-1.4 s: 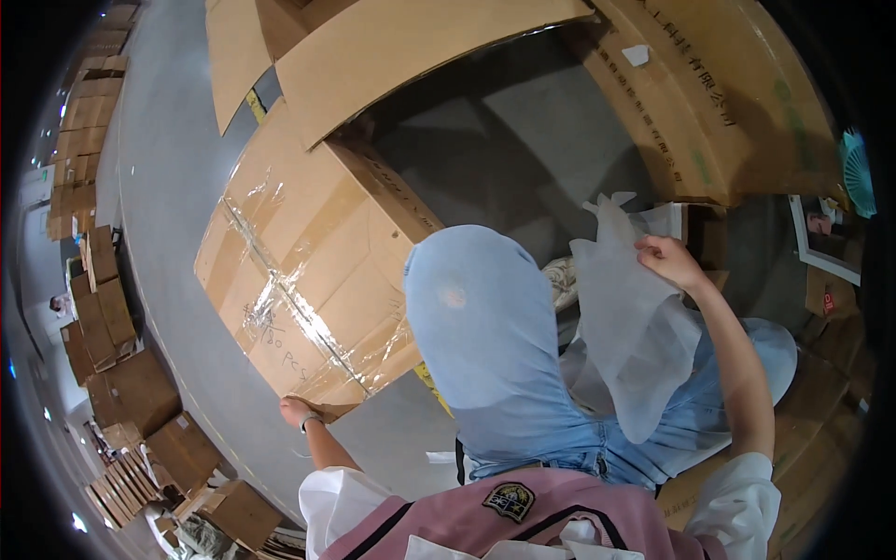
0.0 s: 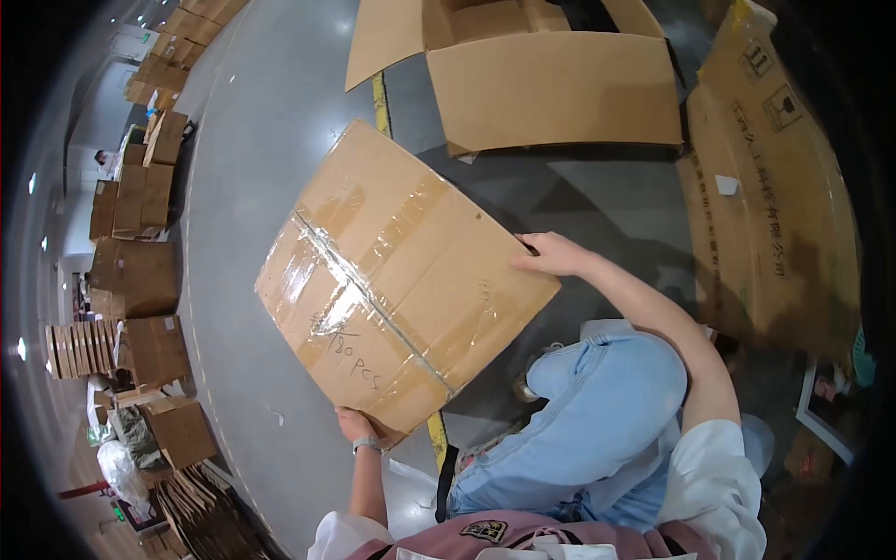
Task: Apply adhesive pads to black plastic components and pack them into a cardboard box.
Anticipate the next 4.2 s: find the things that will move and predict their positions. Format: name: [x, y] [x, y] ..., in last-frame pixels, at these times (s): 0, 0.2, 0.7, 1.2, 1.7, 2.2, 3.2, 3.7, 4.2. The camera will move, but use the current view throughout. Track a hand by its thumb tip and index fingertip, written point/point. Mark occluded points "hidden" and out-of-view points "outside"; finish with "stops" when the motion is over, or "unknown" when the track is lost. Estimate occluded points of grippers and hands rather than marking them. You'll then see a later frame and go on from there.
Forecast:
taped cardboard box with handwriting: [395, 280] [398, 282] [420, 279] [420, 274] [414, 292] [435, 239] [484, 190] [512, 194] [518, 220]
open cardboard box with black parts: [532, 63] [532, 63] [532, 63] [532, 63] [544, 78] [532, 9] stops
left hand: [336, 411]/[346, 405] [335, 404]/[346, 402] [323, 385]/[334, 393] [325, 387]/[339, 396] [313, 389]/[322, 394] [373, 379]/[378, 388] [560, 301]/[550, 277] [355, 267]/[355, 283] [363, 296]/[366, 296]
right hand: [512, 251]/[510, 233] [547, 280]/[530, 254] [571, 338]/[570, 313] [517, 165]/[516, 151] [491, 93]/[517, 79] [497, 112]/[499, 107] [632, 206]/[639, 182] [640, 308]/[642, 281] [698, 349]/[702, 343]

